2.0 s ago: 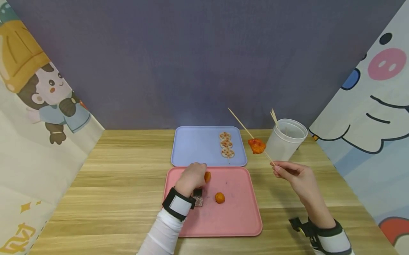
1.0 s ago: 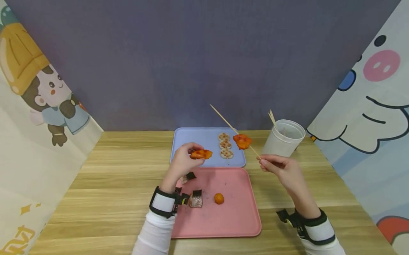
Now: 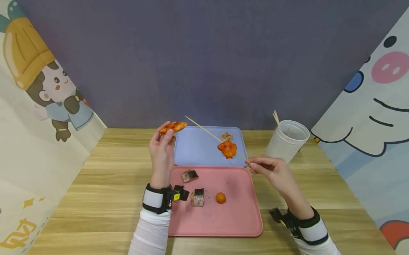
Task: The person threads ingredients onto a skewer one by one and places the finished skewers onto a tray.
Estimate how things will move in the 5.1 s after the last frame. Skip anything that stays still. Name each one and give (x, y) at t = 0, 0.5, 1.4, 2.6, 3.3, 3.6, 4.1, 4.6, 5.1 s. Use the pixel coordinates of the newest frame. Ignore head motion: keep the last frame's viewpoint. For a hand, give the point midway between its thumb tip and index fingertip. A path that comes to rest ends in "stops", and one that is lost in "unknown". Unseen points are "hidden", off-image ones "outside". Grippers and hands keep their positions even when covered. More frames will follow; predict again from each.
wooden skewer: (218, 140) (219, 149) (214, 154) (215, 153) (217, 153) stops
orange glazed meat chunk: (228, 149) (227, 157) (223, 162) (224, 161) (226, 162) (224, 159) (224, 160) stops
orange glazed chicken wing: (173, 127) (168, 127) (168, 129) (174, 130) (178, 130) (208, 141) (208, 142) stops
left hand: (171, 125) (163, 125) (163, 123) (171, 124) (180, 128) (208, 137) (209, 139) stops
right hand: (253, 164) (252, 171) (249, 174) (250, 174) (251, 175) (247, 176) (247, 178) stops

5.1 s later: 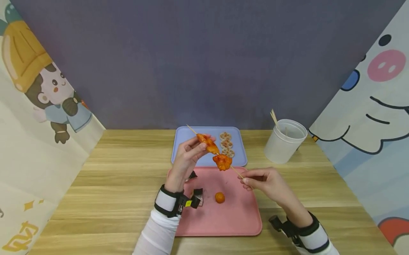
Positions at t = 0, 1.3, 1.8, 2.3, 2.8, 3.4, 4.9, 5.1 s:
wooden skewer: (217, 154) (268, 145) (266, 143) (268, 143) (253, 140) (234, 142) (226, 151) (227, 151)
orange glazed meat chunk: (222, 162) (273, 153) (272, 151) (273, 150) (259, 148) (243, 151) (235, 158) (235, 158)
orange glazed chicken wing: (208, 144) (261, 134) (260, 133) (261, 132) (246, 130) (227, 134) (217, 142) (218, 141)
orange meatball: (219, 198) (219, 198) (220, 198) (221, 197) (217, 180) (205, 153) (185, 133) (183, 132)
left hand: (210, 140) (225, 195) (221, 198) (221, 199) (219, 183) (210, 156) (184, 132) (181, 132)
right hand: (244, 180) (292, 173) (291, 171) (291, 170) (279, 167) (264, 168) (259, 174) (259, 173)

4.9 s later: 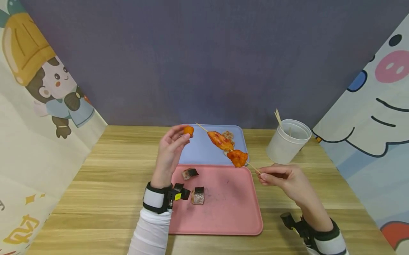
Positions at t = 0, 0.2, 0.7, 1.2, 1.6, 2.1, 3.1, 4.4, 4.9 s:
wooden skewer: (229, 150) (230, 150) (229, 152) (225, 155) (225, 155) (225, 155) (224, 159) (223, 151) (219, 145)
orange glazed meat chunk: (238, 158) (238, 158) (237, 159) (234, 163) (234, 163) (233, 163) (231, 166) (223, 150) (218, 144)
orange glazed chicken wing: (220, 141) (221, 140) (219, 142) (215, 146) (216, 146) (216, 146) (215, 148) (220, 135) (217, 131)
orange meatball: (189, 131) (186, 130) (181, 128) (182, 127) (185, 127) (190, 129) (197, 135) (218, 122) (216, 121)
left hand: (187, 130) (184, 130) (179, 125) (181, 124) (183, 125) (187, 127) (196, 133) (170, 139) (151, 146)
right hand: (263, 174) (263, 174) (262, 175) (260, 178) (260, 178) (259, 178) (256, 183) (229, 169) (222, 160)

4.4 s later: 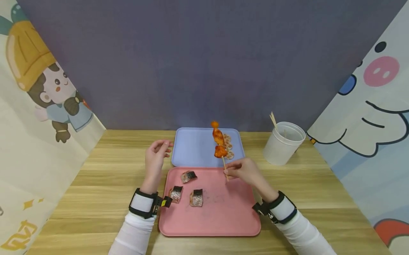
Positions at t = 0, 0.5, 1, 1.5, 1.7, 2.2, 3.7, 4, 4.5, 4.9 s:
wooden skewer: (221, 152) (216, 147) (213, 148) stops
orange glazed meat chunk: (220, 152) (216, 146) (213, 148) stops
orange meatball: (215, 125) (214, 124) (211, 128) stops
left hand: (169, 141) (150, 149) (137, 153) (136, 154) (136, 153) (137, 154) (170, 140) stops
right hand: (227, 171) (220, 161) (217, 161) (216, 163) (217, 164) (216, 164) (290, 131) (290, 131) (295, 128) (306, 129)

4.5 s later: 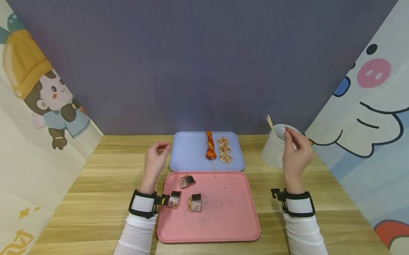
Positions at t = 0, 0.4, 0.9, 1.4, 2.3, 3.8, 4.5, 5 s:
wooden skewer: (286, 137) (290, 137) (297, 141) (266, 143) (235, 153) (208, 143) (217, 143) (231, 145)
left hand: (169, 146) (170, 145) (181, 142) (201, 144) (228, 160) (215, 144) (210, 151) (192, 181)
right hand: (291, 130) (302, 130) (317, 139) (285, 137) (252, 144) (234, 172) (245, 171) (258, 171)

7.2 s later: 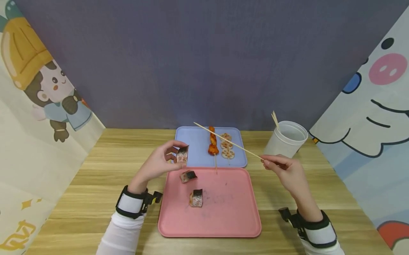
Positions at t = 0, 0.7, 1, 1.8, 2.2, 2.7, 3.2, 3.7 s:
wooden skewer: (229, 142) (228, 148) (229, 148) (224, 152) (224, 152) (223, 153) (223, 156) (220, 153)
silver-skinned fish chunk: (181, 155) (179, 140) (177, 135) (176, 135) (176, 135) (179, 136) (181, 136) (178, 132)
left hand: (187, 156) (183, 140) (182, 135) (180, 134) (180, 134) (183, 136) (185, 136) (182, 130)
right hand: (266, 159) (266, 162) (266, 163) (265, 167) (265, 167) (264, 168) (260, 171) (258, 172)

